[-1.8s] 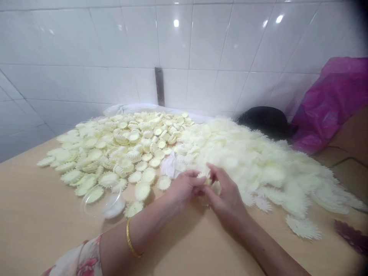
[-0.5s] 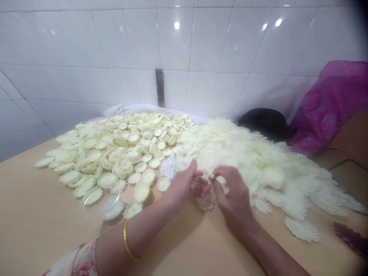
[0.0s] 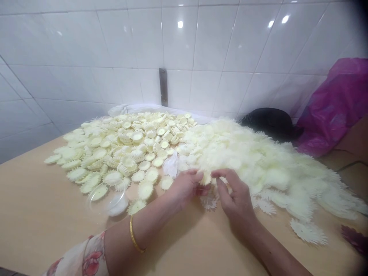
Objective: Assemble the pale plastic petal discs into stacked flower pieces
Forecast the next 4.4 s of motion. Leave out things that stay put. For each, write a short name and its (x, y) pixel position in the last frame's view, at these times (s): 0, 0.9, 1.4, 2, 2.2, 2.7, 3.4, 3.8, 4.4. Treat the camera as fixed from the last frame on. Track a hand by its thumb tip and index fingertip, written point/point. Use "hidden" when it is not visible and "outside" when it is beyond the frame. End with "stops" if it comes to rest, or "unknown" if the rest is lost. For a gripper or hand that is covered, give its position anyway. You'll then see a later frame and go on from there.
small stack of pale petal discs: (206, 178) (204, 183) (206, 180) (205, 186) (207, 184) (213, 187) (212, 186) (212, 180) (204, 180)
left hand: (208, 174)/(204, 175) (207, 170)/(198, 181) (209, 172)/(207, 173) (210, 180)/(201, 177) (210, 173)/(201, 177) (218, 184)/(209, 180) (219, 190)/(216, 179) (212, 185)/(212, 174) (212, 172)/(208, 178)
right hand: (220, 181)/(213, 177) (209, 182)/(210, 187) (214, 177)/(215, 183) (208, 179)/(208, 178) (206, 183)/(208, 180) (213, 176)/(213, 180) (215, 175)/(214, 182) (224, 167)/(224, 177) (238, 153)/(241, 156)

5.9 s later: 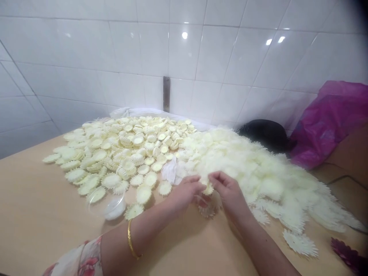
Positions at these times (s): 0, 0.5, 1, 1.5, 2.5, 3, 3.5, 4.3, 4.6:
small stack of pale petal discs: (208, 187) (201, 186) (203, 187) (199, 185) (194, 188) (202, 188) (206, 183) (205, 185) (201, 184)
left hand: (208, 184)/(202, 178) (207, 178)/(202, 188) (211, 180)/(200, 191) (208, 181)/(203, 185) (197, 167)/(201, 185) (207, 176)/(206, 184) (207, 178)/(205, 182) (211, 186)/(202, 183) (206, 186)/(199, 184)
right hand: (208, 176)/(209, 182) (206, 178)/(208, 188) (249, 161)/(246, 173) (233, 169)/(232, 166) (203, 188)/(202, 189) (207, 181)/(209, 188) (212, 178)/(214, 185) (209, 179)/(213, 185) (206, 179)/(207, 189)

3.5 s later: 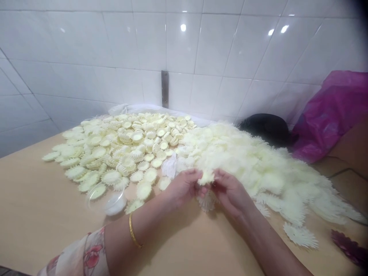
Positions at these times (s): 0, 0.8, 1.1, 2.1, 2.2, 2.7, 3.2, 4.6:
small stack of pale petal discs: (206, 178) (205, 180) (201, 180) (204, 182) (204, 181) (200, 181) (196, 188) (203, 178)
left hand: (207, 173)/(205, 177) (211, 181)/(202, 179) (206, 181)/(199, 180) (212, 184)/(203, 181) (210, 182)/(201, 180) (206, 174)/(204, 178) (203, 169)/(203, 184) (213, 178)/(208, 180)
right hand: (211, 173)/(214, 180) (209, 174)/(213, 180) (206, 174)/(207, 184) (236, 162)/(239, 164) (234, 165)/(236, 160) (214, 172)/(210, 172) (200, 181)/(201, 184) (221, 165)/(225, 181)

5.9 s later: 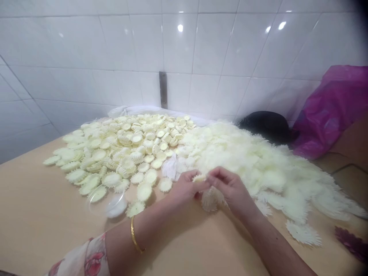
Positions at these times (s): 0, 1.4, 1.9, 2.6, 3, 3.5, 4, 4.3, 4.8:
small stack of pale petal discs: (200, 179) (203, 179) (201, 181) (197, 183) (205, 181) (205, 181) (201, 180) (204, 180) (208, 180)
left hand: (210, 183)/(204, 177) (211, 179)/(206, 186) (207, 176)/(201, 183) (207, 177)/(204, 179) (214, 179)/(203, 182) (211, 177)/(203, 180) (211, 185)/(202, 182) (210, 191)/(205, 185) (213, 184)/(204, 182)
right hand: (207, 175)/(211, 183) (213, 170)/(219, 186) (237, 165)/(239, 155) (199, 183)/(205, 183) (210, 175)/(216, 179) (222, 164)/(226, 174) (235, 163)/(233, 161) (205, 180)/(209, 182) (210, 172)/(218, 186)

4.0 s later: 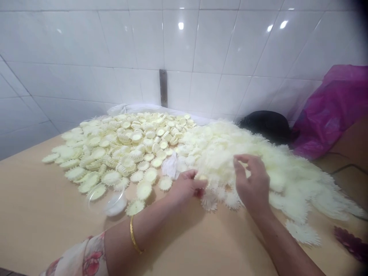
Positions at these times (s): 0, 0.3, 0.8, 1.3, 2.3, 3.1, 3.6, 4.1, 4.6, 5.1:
small stack of pale petal discs: (201, 179) (204, 179) (209, 179) (207, 177) (200, 173) (204, 180) (204, 178) (196, 184) (199, 191) (201, 188)
left hand: (211, 184)/(203, 182) (211, 190)/(205, 184) (213, 183)/(204, 181) (212, 180)/(198, 181) (207, 178)/(195, 178) (211, 180)/(207, 177) (214, 177)/(206, 174) (207, 185)/(201, 180) (205, 171)/(209, 183) (208, 178)/(205, 187)
right hand: (236, 163)/(233, 160) (205, 179)/(209, 181) (211, 171)/(219, 185) (207, 178)/(209, 181) (203, 179)/(206, 177) (214, 170)/(217, 183) (220, 165)/(222, 179) (247, 157)/(242, 171) (217, 178)/(210, 178) (213, 174)/(210, 170)

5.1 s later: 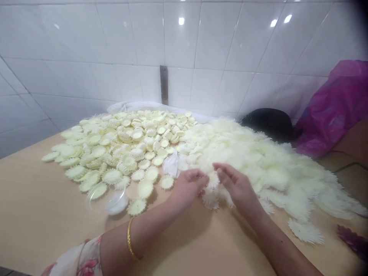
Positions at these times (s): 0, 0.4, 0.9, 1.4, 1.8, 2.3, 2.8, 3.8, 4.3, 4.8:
small stack of pale petal discs: (204, 186) (202, 188) (200, 189) hidden hidden hidden hidden (198, 178) (202, 185) (204, 181)
left hand: (210, 177)/(207, 186) (213, 174)/(207, 184) (212, 173)/(211, 181) (215, 181)/(211, 187) (195, 165)/(193, 169) (207, 178)/(204, 180) (214, 184)/(211, 187) (206, 177)/(202, 171) (211, 175)/(200, 177) (212, 185)/(203, 181)
right hand: (216, 172)/(212, 169) (214, 174)/(220, 185) (214, 174)/(224, 189) (212, 175)/(219, 188) (216, 172)/(222, 183) (220, 167)/(226, 183) (213, 174)/(223, 189) (220, 171)/(221, 182) (211, 178)/(212, 179) (210, 178)/(211, 188)

